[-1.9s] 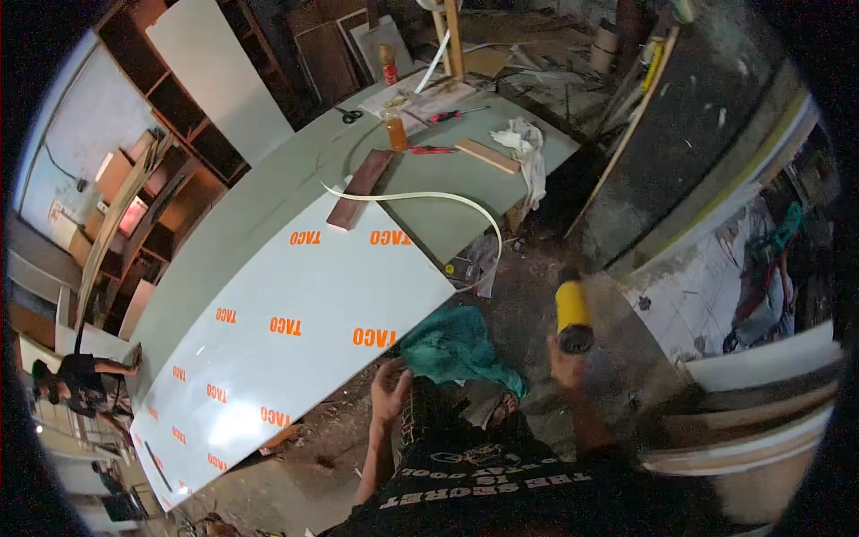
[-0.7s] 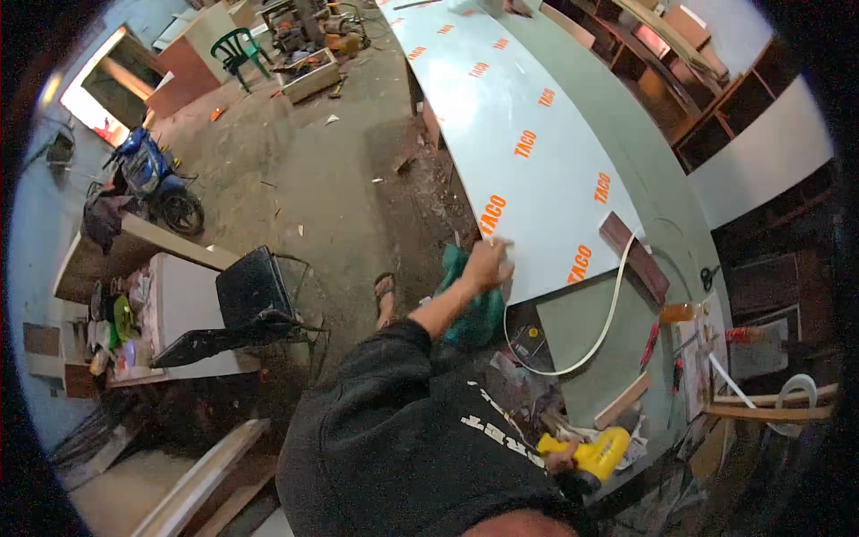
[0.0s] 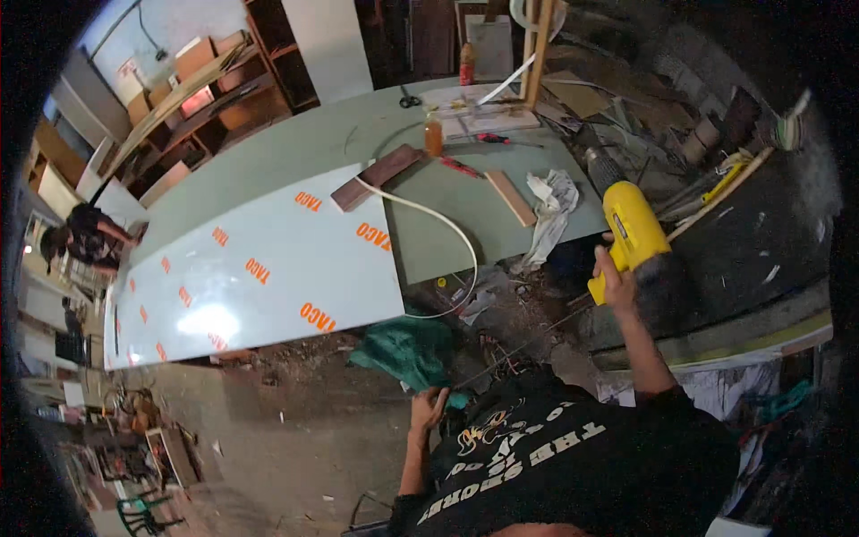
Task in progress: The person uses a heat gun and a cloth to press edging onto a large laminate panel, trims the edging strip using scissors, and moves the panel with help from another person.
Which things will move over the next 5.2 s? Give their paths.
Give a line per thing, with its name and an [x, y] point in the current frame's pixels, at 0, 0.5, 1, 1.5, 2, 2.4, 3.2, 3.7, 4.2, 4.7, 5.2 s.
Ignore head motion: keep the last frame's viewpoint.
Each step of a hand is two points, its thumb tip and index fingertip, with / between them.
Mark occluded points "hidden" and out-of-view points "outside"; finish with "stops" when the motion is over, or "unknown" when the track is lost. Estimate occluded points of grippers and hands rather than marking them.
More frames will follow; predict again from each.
yellow heat gun: [631, 228] [551, 186] [527, 180] [522, 210] stops
large white laminate panel with orange TACO logos: [268, 275] [268, 275] [268, 275] [268, 275] [268, 275] [268, 275] [268, 275] [263, 277] [272, 280] [294, 278] [295, 273]
white edging strip: [454, 228] [454, 228] [454, 228] [423, 213] [417, 215] [411, 220] [441, 222] stops
black-handled scissors: [408, 98] [408, 98] [408, 98] [408, 98] [408, 101] [407, 107] [437, 96] [465, 218] stops
long wooden block with reddish-brown face: [377, 177] [377, 177] [377, 177] [377, 177] [377, 177] [377, 177] [377, 177] [367, 187] [434, 124] [533, 255] [396, 304]
left hand: [444, 391]/[440, 396] [442, 376]/[434, 381] [437, 342]/[433, 340] [402, 333]/[407, 334] [425, 327]/[427, 330] [438, 333]/[441, 341] [370, 356]/[371, 363] [339, 336]/[345, 332] [336, 330]/[344, 324] [332, 327]/[342, 320] [329, 322]/[337, 314]
right hand: [600, 252]/[601, 243] [552, 207]/[559, 203] [531, 202]/[546, 186] [454, 118]/[455, 117] [410, 112]/[412, 104] [402, 112]/[410, 104] [440, 103]/[428, 101] [408, 175]/[387, 155] [454, 134]/[457, 118] [566, 306]/[568, 297] [395, 298]/[400, 285]

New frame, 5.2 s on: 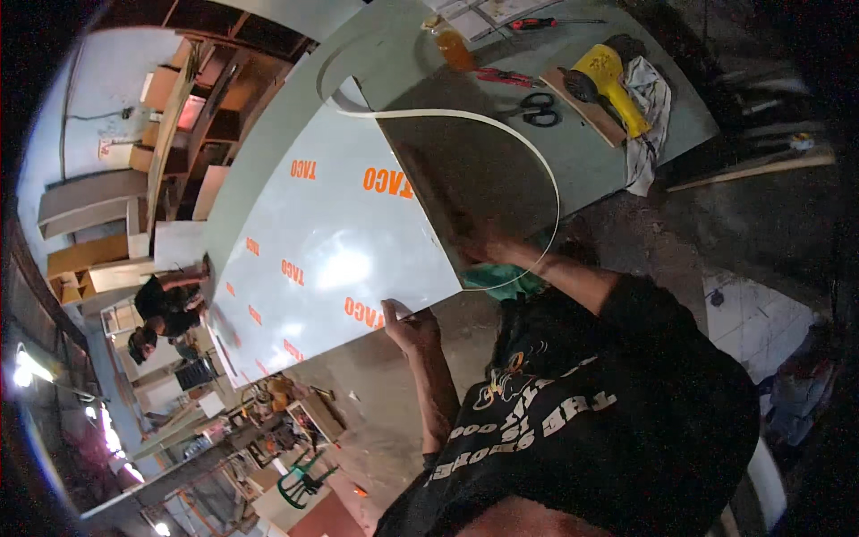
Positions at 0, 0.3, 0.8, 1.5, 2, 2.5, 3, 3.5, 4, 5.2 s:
large white laminate panel with orange TACO logos: [329, 248] [323, 249] [318, 249] [318, 247] [317, 247] [316, 248] [323, 248] [291, 260] stops
white edging strip: [490, 124] [490, 124] [490, 124] [490, 124] [490, 124] [490, 124] [490, 124] [456, 118] [455, 117] [421, 151]
left hand: [381, 302]/[388, 286] [380, 307]/[388, 292] [384, 305]/[390, 296] [387, 305]/[393, 296] [385, 303]/[393, 295] [389, 302]/[397, 294] [398, 303]/[406, 286] [464, 293]/[469, 278] [488, 285]/[491, 273] [469, 254]/[473, 247]
right hand: [455, 237]/[457, 213] [414, 231]/[414, 205] [419, 234]/[419, 209] [429, 241]/[428, 219] [422, 257]/[419, 237] [440, 272]/[435, 253] [595, 215]/[592, 199] [577, 74]/[571, 64] [403, 103]/[386, 79] [343, 67]/[347, 69]

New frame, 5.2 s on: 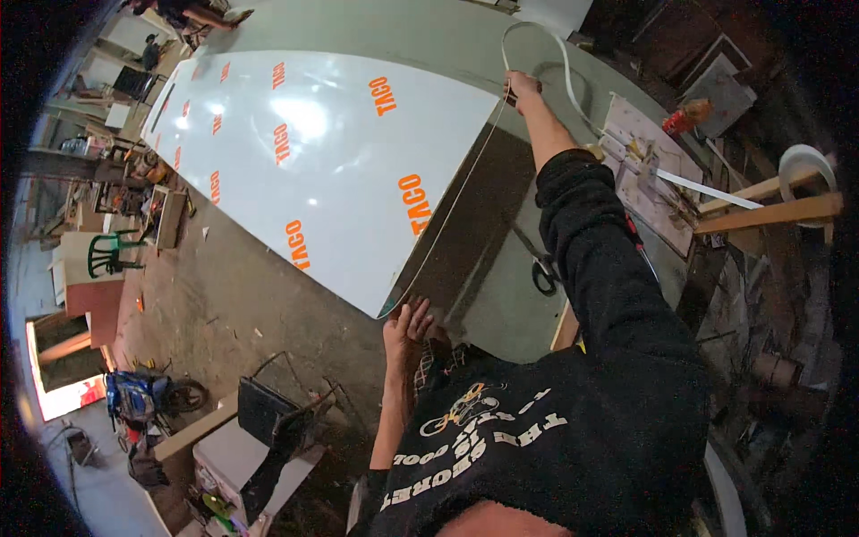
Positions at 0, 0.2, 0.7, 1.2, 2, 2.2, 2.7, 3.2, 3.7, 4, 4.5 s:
white edging strip: [459, 195] [444, 209] [461, 170] [459, 172] [455, 177] [460, 161] [481, 174] [484, 188] [482, 191] [489, 191] [497, 196]
black-handled scissors: [540, 268] [540, 268] [540, 268] [539, 264] [537, 256] [521, 250] [543, 226] [625, 162] [609, 150] [608, 150] [616, 155]
left hand: [404, 304]/[409, 294] [418, 321]/[420, 313] [445, 281]/[442, 266] [500, 113]/[492, 99] [508, 70]/[505, 75] [532, 69]/[525, 77] [562, 88]/[553, 95] [599, 120]/[585, 129] [593, 119]/[580, 130] [599, 122]/[586, 133] [607, 131]/[594, 142]
right hand: [506, 73]/[506, 77] [489, 73]/[490, 77] [493, 73]/[493, 76] [501, 69]/[505, 71] [541, 273]/[547, 254] [530, 269]/[537, 248] [555, 265]/[534, 241] [643, 237]/[603, 159] [620, 203]/[601, 151] [619, 208]/[604, 157] [629, 220]/[613, 156]

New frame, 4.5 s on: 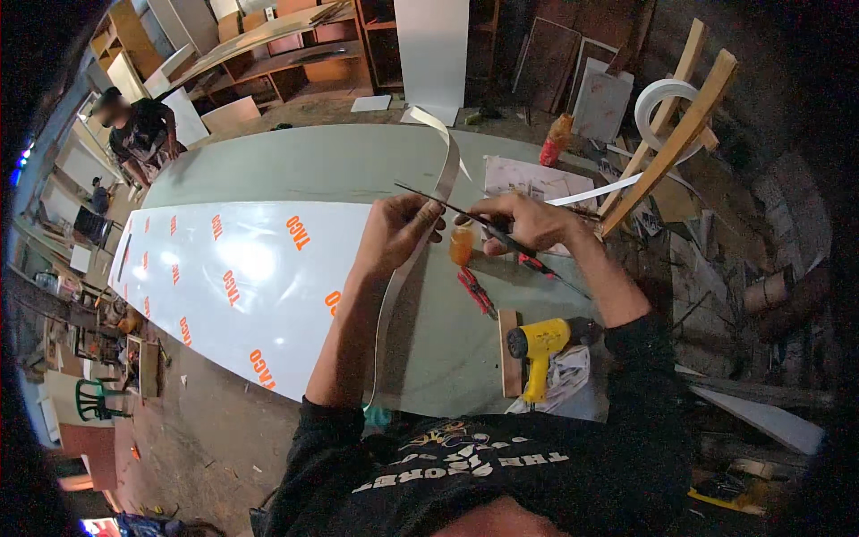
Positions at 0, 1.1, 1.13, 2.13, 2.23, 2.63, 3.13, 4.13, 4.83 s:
yellow heat gun: [544, 338] [544, 338] [544, 338] [544, 338] [544, 338] [540, 336] [581, 354] [422, 399] [433, 458]
white edging strip: [395, 287] [378, 288] [380, 289] [340, 308] [335, 317] [393, 319] [406, 342] [423, 360] [382, 377]
black-handled scissors: [470, 216] [454, 344] [454, 346] [434, 345] [446, 341] [465, 342] stops
left hand: [440, 205]/[441, 216] [404, 182]/[409, 186] [403, 184]/[407, 188] [377, 209]/[369, 211] [366, 209]/[358, 208] [429, 201]/[426, 192] [445, 226]/[467, 198] [441, 267]/[457, 262] [388, 369]/[399, 369]
right hand: [488, 262]/[467, 218] [460, 367]/[467, 344] [455, 372]/[463, 350] [448, 373]/[452, 351] [444, 361]/[447, 342] [534, 359]/[563, 344] [555, 375]/[566, 377] [386, 388]/[394, 378] [405, 455]/[422, 443]

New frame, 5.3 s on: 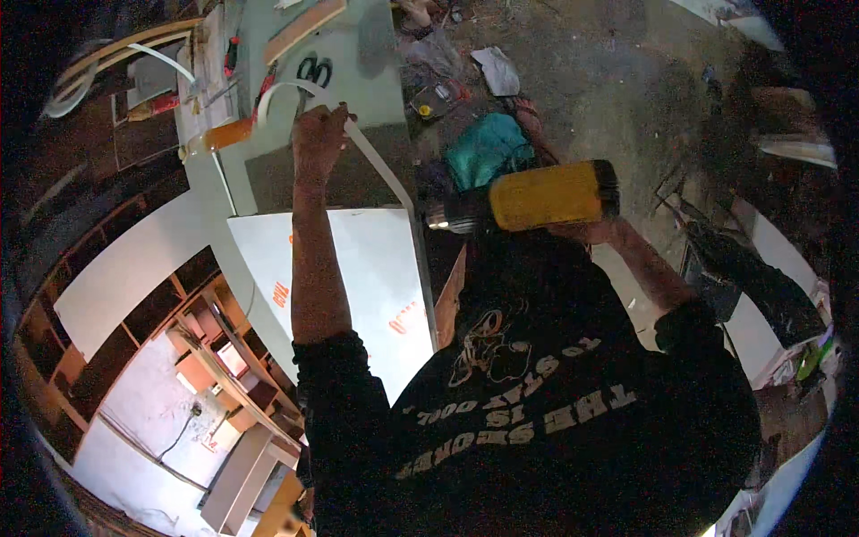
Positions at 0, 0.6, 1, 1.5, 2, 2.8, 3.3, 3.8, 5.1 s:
yellow heat gun: [537, 197] [516, 196] [525, 187] [514, 144] [535, 195] [532, 174] [530, 145] [531, 139] [502, 126]
white edging strip: [360, 138] [351, 133] [333, 141] [325, 143] [357, 123] [353, 128] [333, 142] [327, 148] [312, 189]
left hand: [344, 110]/[346, 115] [331, 95]/[326, 104] [320, 120]/[306, 128] [314, 116]/[295, 133] [344, 76]/[333, 82] [339, 79]/[321, 88] [315, 118]/[297, 118] [309, 126]/[299, 132] [304, 175]/[298, 184]
right hand: [580, 191]/[551, 193] [533, 225]/[521, 203] [545, 212]/[534, 192] [538, 169]/[530, 166] [551, 202]/[541, 187] [552, 198]/[540, 180] [554, 163]/[534, 153] [559, 164]/[539, 149] [530, 144]/[525, 140]

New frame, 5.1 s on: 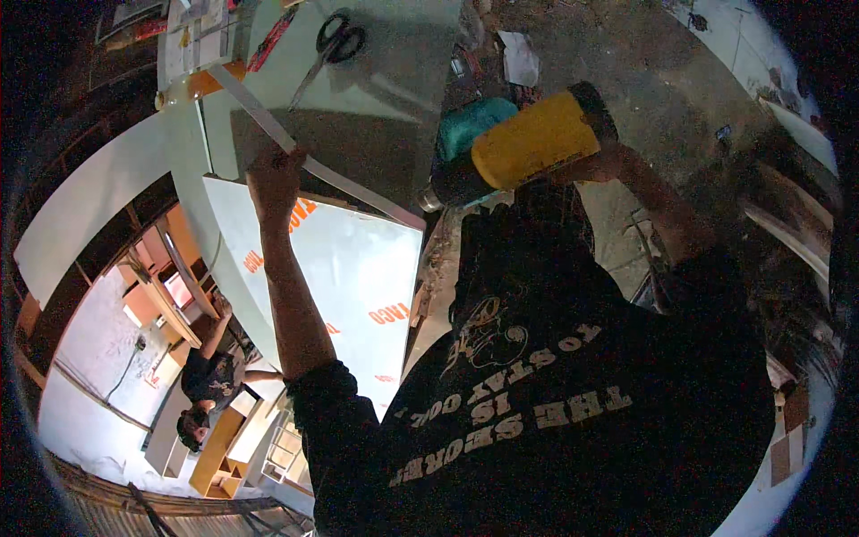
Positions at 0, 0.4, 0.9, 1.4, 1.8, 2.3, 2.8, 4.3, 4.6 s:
yellow heat gun: [528, 144] [523, 143] [512, 145] [499, 140] [476, 130] [497, 130] [478, 126] [527, 38] outside
white edging strip: [311, 165] [311, 181] [308, 192] [310, 191] [311, 198] [312, 195] [309, 196] [312, 178] [311, 186]
left hand: [305, 148]/[296, 156] [301, 163]/[295, 170] [300, 178]/[292, 190] [301, 180]/[293, 193] [302, 187]/[292, 198] [301, 185]/[293, 191] [302, 190]/[291, 197] [296, 169]/[296, 172] [289, 169]/[292, 178]
right hand: [552, 179]/[545, 166] [549, 178]/[542, 163] [539, 186]/[533, 166] [532, 171]/[529, 163] [511, 152]/[514, 157] [532, 152]/[542, 153] [521, 149]/[525, 145] [566, 89]/[552, 63] [489, 9]/outside

